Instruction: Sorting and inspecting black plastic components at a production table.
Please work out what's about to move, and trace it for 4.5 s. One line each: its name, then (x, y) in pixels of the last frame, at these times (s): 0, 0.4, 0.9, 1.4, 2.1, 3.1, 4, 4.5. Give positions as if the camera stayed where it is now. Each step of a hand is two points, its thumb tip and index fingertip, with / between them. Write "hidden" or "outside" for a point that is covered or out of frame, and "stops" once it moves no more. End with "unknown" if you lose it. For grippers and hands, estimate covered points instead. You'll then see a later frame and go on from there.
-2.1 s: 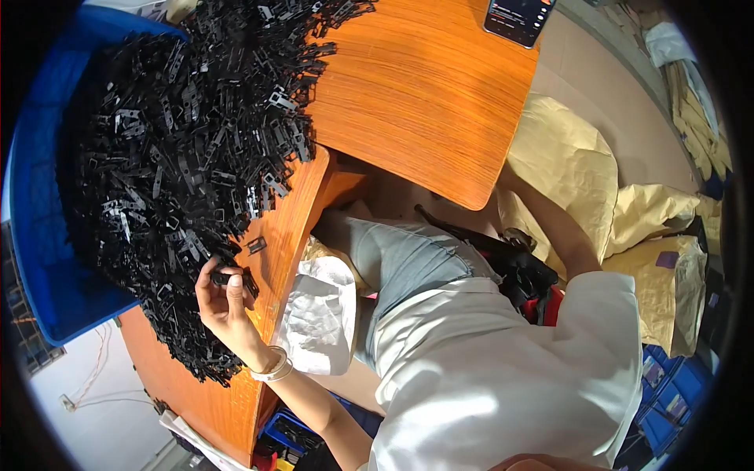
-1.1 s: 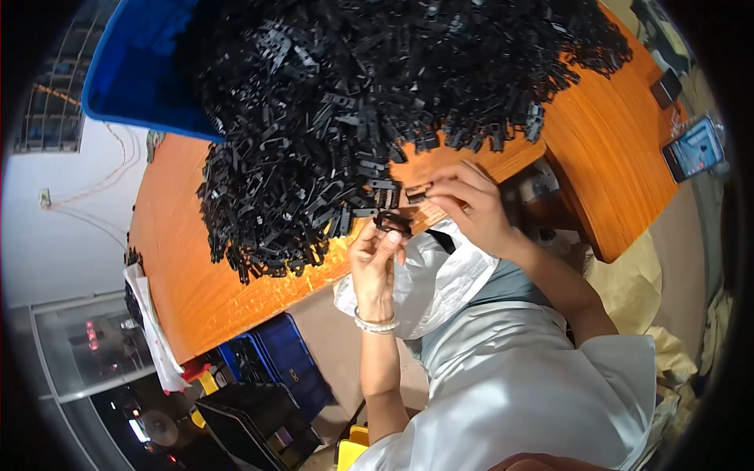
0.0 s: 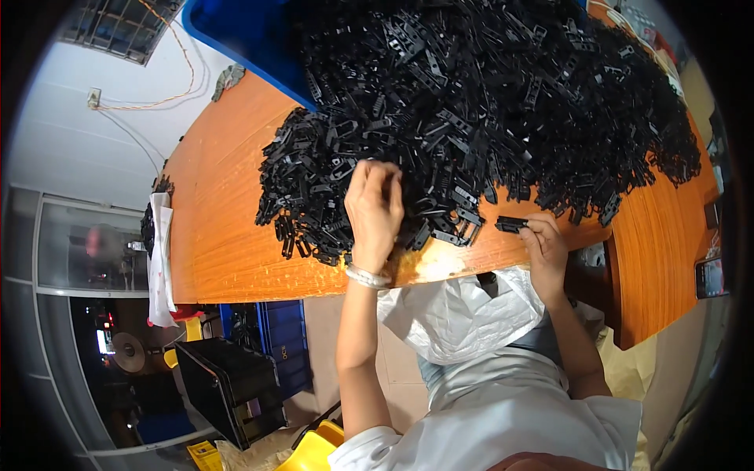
black plastic buckle lever: (510, 224) (507, 231) (505, 230) (505, 231) (507, 207) (503, 209) (489, 231) (458, 264)
black plastic buckle cover: hidden hidden hidden (403, 50) (484, 204) (494, 209) (482, 233) (454, 267)
long black plastic buckle base: hidden hidden hidden hidden hidden hidden (409, 134) (460, 231)
left hand: (395, 176)/(393, 174) (322, 105)/(320, 105) (423, 89)/(427, 80) (404, 59)/(395, 53) (470, 201)/(490, 213) (458, 187)/(456, 173) (384, 154)/(387, 133) (454, 249)/(463, 226)
right hand: (524, 231)/(523, 231) (519, 236)/(521, 235) (519, 238)/(521, 233) (518, 242)/(519, 236) (521, 211)/(519, 210) (516, 217)/(509, 202) (507, 235)/(502, 218) (475, 259)/(473, 241)

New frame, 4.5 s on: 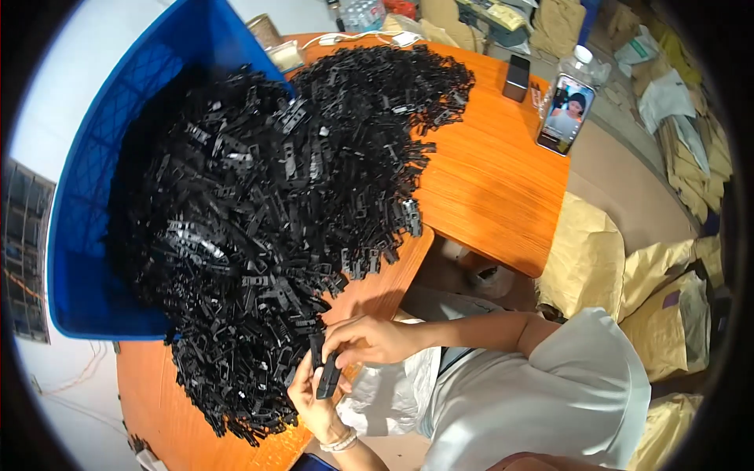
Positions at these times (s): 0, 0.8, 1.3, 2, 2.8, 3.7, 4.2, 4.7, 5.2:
black plastic buckle lever: (329, 378) (333, 372) (348, 369) (361, 368) hidden hidden hidden hidden hidden
long black plastic buckle base: (317, 352) (327, 363) (341, 366) (357, 368) hidden hidden hidden hidden hidden
black plastic buckle lever: hidden hidden hidden hidden (323, 356) (326, 349) (335, 354) (350, 348) (366, 341)
small black plastic frame clip: hidden hidden hidden hidden hidden (396, 254) (376, 306) (364, 323) (364, 334)
left hand: (323, 368)/(317, 345) (342, 377)/(323, 365) (358, 375)/(329, 364) (370, 374)/(353, 360) (337, 389)/(335, 382) (350, 339)/(338, 346) (352, 346)/(345, 349) (365, 351)/(335, 340) (367, 348)/(353, 333)
right hand: (337, 365)/(325, 356) (348, 367)/(339, 355) (362, 356)/(331, 348) (369, 366)/(350, 356) (396, 337)/(384, 342) (395, 259)/(386, 237) (379, 312)/(369, 305) (380, 324)/(370, 318) (387, 333)/(375, 330)

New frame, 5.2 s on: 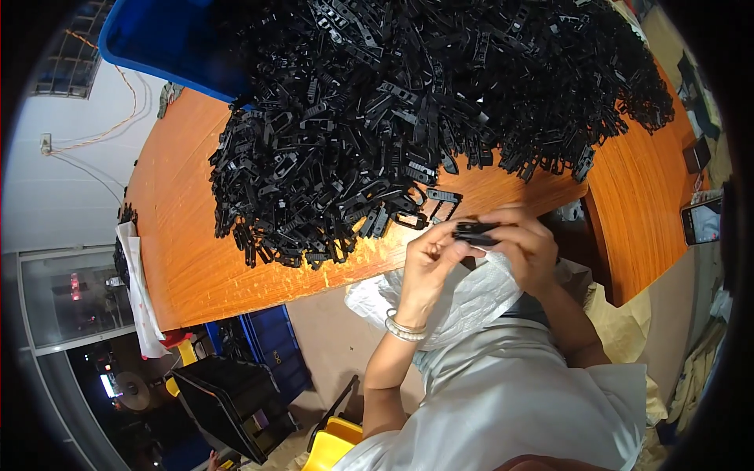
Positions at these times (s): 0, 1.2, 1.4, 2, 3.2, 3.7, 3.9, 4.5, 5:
black plastic buckle lever: (474, 235) (475, 194) (471, 197) (473, 210) (450, 231) (470, 195) (468, 198) (435, 218) (452, 234)
black plastic buckle cover: hidden (422, 180) (409, 193) (449, 211) (440, 232) (463, 197) (461, 201) (428, 224) hidden
long black plastic buckle base: hidden hidden hidden hidden hidden hidden hidden (424, 194) (442, 212)
left hand: (468, 242)/(463, 217) (428, 172)/(423, 172) (424, 182)/(420, 184) (434, 219)/(436, 214) (463, 233)/(462, 232) (246, 123)/(244, 113) (231, 114)/(231, 107) (400, 206)/(412, 184) (426, 235)/(434, 212)
right hand: (496, 243)/(491, 232) (485, 205)/(488, 196) (488, 206)/(489, 199) (490, 210)/(486, 206) (469, 234)/(472, 216) (493, 193)/(484, 180) (489, 197)/(481, 187) (456, 214)/(443, 198) (476, 230)/(465, 213)

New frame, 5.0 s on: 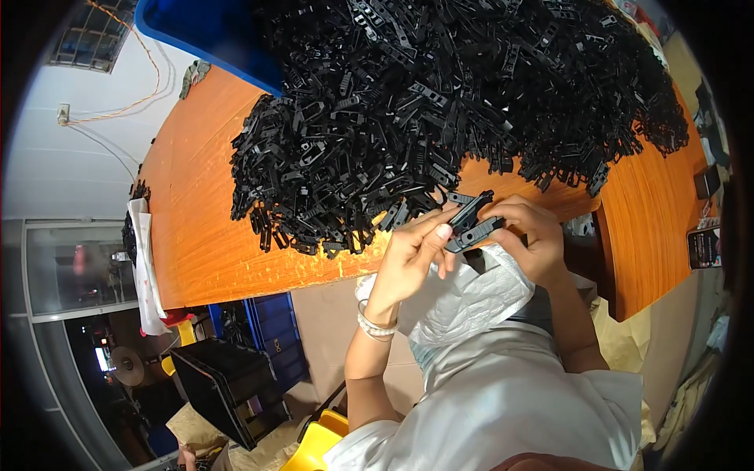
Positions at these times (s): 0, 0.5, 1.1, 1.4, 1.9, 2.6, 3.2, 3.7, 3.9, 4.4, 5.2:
black plastic buckle lever: (476, 233) (473, 243) (474, 261) hidden hidden hidden hidden hidden hidden hidden hidden
long black plastic buckle base: (468, 211) (464, 224) (471, 257) hidden hidden hidden hidden hidden hidden hidden hidden
black plastic buckle lever: hidden (459, 213) (459, 213) (461, 212) (477, 225) (486, 252) (522, 218) (525, 198) (519, 194) (493, 214) (469, 196)
small black plastic frame clip: hidden hidden hidden (543, 180) (541, 189) (493, 249) hidden hidden hidden hidden hidden
black plastic buckle cover: hidden hidden hidden hidden hidden hidden hidden (491, 158) (470, 193) (477, 219) (469, 205)
left hand: (451, 232)/(460, 211) (473, 262)/(458, 225) (475, 279)/(472, 253) (464, 228)/(458, 219) (469, 240)/(467, 230) (490, 271)/(487, 237) (482, 184)/(483, 177) (483, 168)/(486, 153) (465, 202)/(465, 198) (477, 230)/(477, 222) (297, 68)/(294, 69)
right hand: (498, 232)/(490, 214) (497, 245)/(493, 223) (497, 261)/(492, 240) (525, 223)/(529, 207) (534, 196)/(547, 180) (502, 265)/(488, 251) (528, 231)/(528, 216) (536, 205)/(533, 199) (529, 202)/(522, 200) (507, 221)/(506, 221) (498, 206)/(491, 198)

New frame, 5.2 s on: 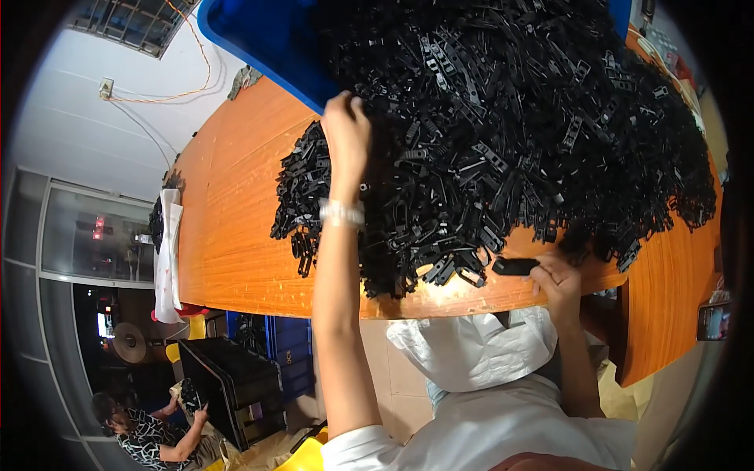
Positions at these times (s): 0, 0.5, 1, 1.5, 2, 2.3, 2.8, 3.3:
black plastic buckle lever: (516, 266) (513, 276) (504, 271) (500, 288) (506, 319) hidden hidden hidden
long black plastic buckle base: hidden (337, 70) (493, 251) (491, 274) (504, 316) hidden hidden hidden
black plastic buckle lever: (511, 265) (511, 265) (511, 265) (511, 265) (511, 265) (512, 264) (523, 294) (521, 320)
small black plastic frame clip: (579, 255) (579, 255) (579, 255) (579, 255) (579, 255) (579, 255) (545, 294) (528, 316)
left hand: (364, 101)/(360, 100) (350, 85)/(339, 90) (471, 265)/(482, 240) (493, 301)/(491, 263) (502, 332)/(503, 304) (497, 275)/(504, 262) (515, 280)/(520, 273) (519, 295)/(530, 306)
right hand: (535, 271)/(530, 262) (532, 279)/(527, 271) (529, 276)/(525, 258) (527, 286)/(522, 262) (526, 320)/(520, 303) (563, 284)/(565, 276) (549, 303)/(550, 295) (535, 324)/(533, 317)

